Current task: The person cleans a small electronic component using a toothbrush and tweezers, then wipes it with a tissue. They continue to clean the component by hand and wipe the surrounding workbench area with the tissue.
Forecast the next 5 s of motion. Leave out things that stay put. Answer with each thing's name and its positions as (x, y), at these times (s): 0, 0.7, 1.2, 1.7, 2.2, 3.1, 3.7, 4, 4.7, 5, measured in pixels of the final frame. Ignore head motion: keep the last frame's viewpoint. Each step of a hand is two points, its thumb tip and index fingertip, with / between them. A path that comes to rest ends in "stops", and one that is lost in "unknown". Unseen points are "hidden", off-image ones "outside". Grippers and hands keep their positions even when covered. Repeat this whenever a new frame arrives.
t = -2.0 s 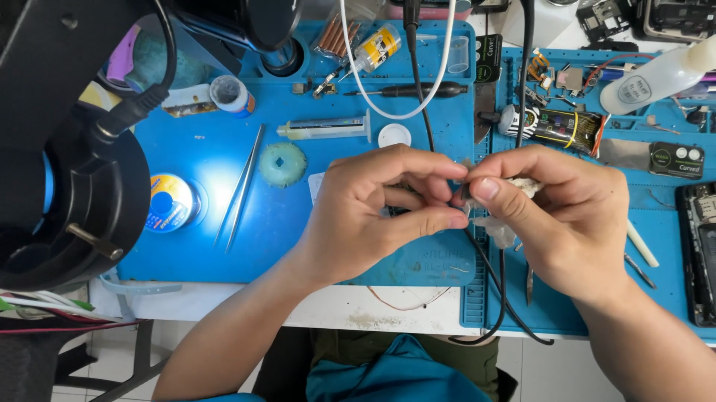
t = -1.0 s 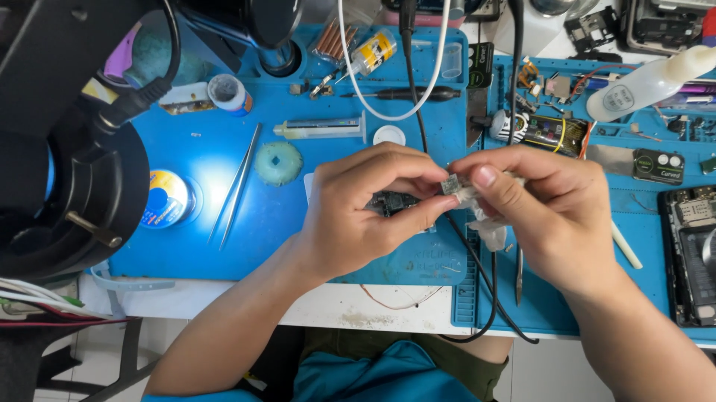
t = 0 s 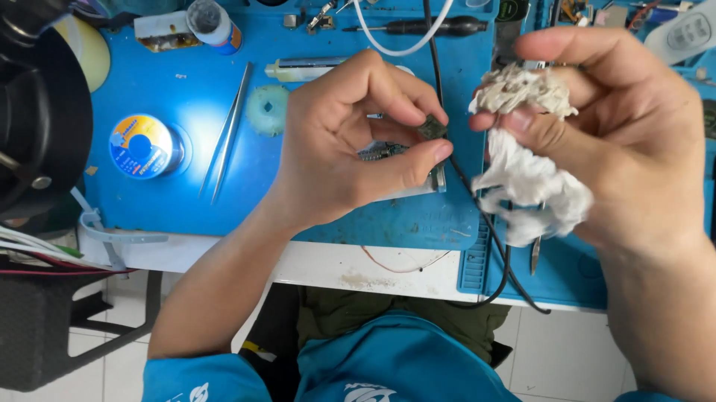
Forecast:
crumpled white tissue: (528, 156) (491, 119) (489, 104) (505, 93) (507, 90) (482, 117) (463, 147) (457, 155) (479, 143) (464, 157)
small dark square chip: (433, 127) (448, 119) (459, 140) (455, 130) (451, 122) (442, 131) hidden hidden hidden hidden
left hand: (441, 154)/(411, 128) (444, 136)/(446, 112) (453, 151)/(460, 134) (450, 137)/(453, 124) (445, 135)/(451, 115) (441, 139)/(429, 77) (438, 138)/(426, 77) (445, 142)/(426, 81) (462, 181)/(454, 106) (474, 208)/(466, 113)
right hand: (503, 122)/(525, 51) (520, 113)/(511, 57) (503, 109)/(528, 77) (466, 139)/(515, 49) (504, 126)/(543, 30) (495, 123)/(536, 89) (480, 149)/(463, 101) (468, 151)/(464, 114) (484, 142)/(471, 116) (471, 147)/(479, 110)

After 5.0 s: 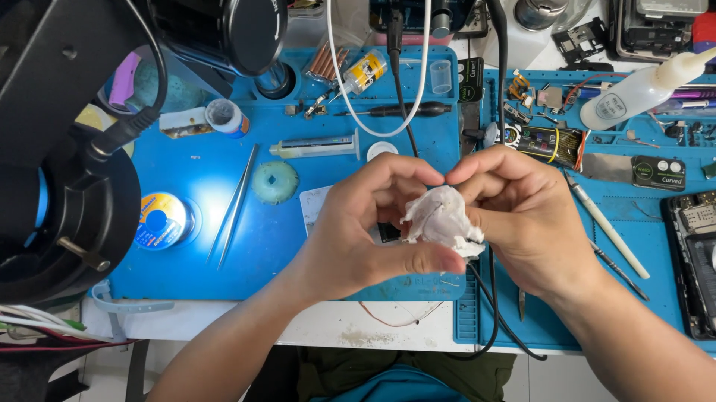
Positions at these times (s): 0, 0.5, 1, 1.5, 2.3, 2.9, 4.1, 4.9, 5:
crumpled white tissue: (444, 221) (442, 219) (423, 216) (411, 229) (395, 218) (398, 211) (372, 222) stops
small dark square chip: hidden hidden (458, 197) (453, 196) (442, 193) hidden (427, 193) stops
left hand: (456, 266)/(441, 186) (422, 204)/(426, 190) (450, 225)/(433, 205) (423, 204)/(424, 189) (428, 199)/(430, 179) (421, 198)/(436, 178) (415, 192)/(419, 196) stops
right hand: (450, 212)/(452, 180) (456, 199)/(440, 167) (448, 209)/(449, 173) (444, 213)/(451, 188) (455, 197)/(436, 174) (450, 201)/(440, 162) (476, 175)/(507, 106) (501, 143)/(515, 113) (479, 155)/(493, 130)

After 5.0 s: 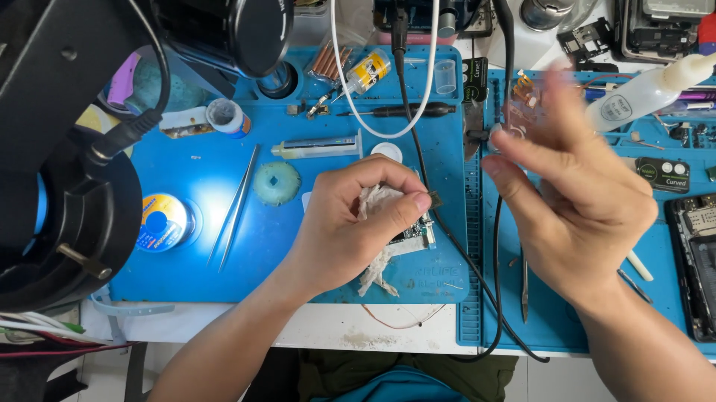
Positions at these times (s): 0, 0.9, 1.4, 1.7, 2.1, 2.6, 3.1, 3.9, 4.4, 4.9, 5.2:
crumpled white tissue: (376, 229) (373, 226) (374, 228) (375, 244) (376, 245) (372, 241) (373, 244) (374, 249) (375, 250) (373, 260) (372, 260)
small dark square chip: (433, 200) (430, 194) (431, 199) (431, 206) (431, 206) (421, 195) (427, 198) (436, 203) (441, 218) (438, 231) (439, 233)
left hand: (424, 198)/(427, 204) (419, 194)/(423, 199) (420, 197)/(423, 202) (423, 204)/(425, 208) (423, 204)/(425, 210) (410, 193)/(412, 199) (418, 196)/(418, 201) (425, 204)/(424, 208) (418, 202)/(446, 196) (425, 223)/(454, 190) (426, 226)/(454, 189)
right hand: (487, 160)/(502, 135) (481, 187)/(575, 136) (438, 205)/(520, 156) (442, 212)/(509, 158) (460, 213)/(493, 174) (516, 163)/(523, 162) (437, 224)/(459, 193) (433, 218)/(448, 202) (438, 228)/(451, 207) (436, 246)/(448, 220) (438, 245)/(446, 221)

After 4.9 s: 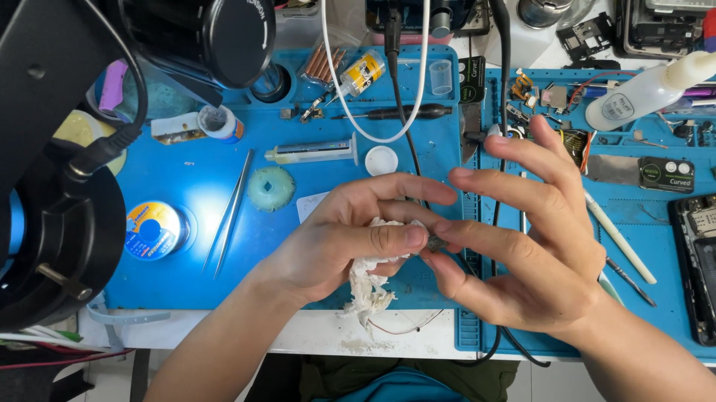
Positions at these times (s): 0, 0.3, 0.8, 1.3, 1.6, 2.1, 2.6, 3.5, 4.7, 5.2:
left hand: (422, 233)/(452, 197) (422, 236)/(452, 196) (423, 232)/(446, 180) (424, 232)/(445, 176) (419, 221)/(434, 171) (421, 234)/(446, 193) (424, 240)/(449, 202) (426, 236)/(446, 184) (426, 248)/(445, 195) (421, 234)/(436, 179)
right hand: (433, 257)/(445, 230) (434, 256)/(443, 231) (439, 254)/(441, 237) (436, 243)/(447, 224) (435, 251)/(448, 227) (433, 264)/(443, 232) (435, 267)/(442, 234) (436, 254)/(442, 229) (437, 266)/(432, 232) (440, 251)/(438, 237)

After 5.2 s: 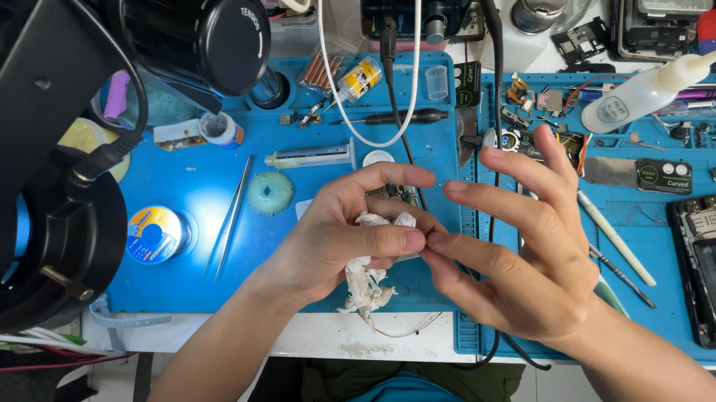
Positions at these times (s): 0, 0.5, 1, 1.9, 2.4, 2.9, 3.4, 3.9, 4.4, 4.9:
small dark square chip: (430, 244) (431, 240) (429, 240) (427, 236) (429, 237) (430, 238) (426, 240) stops

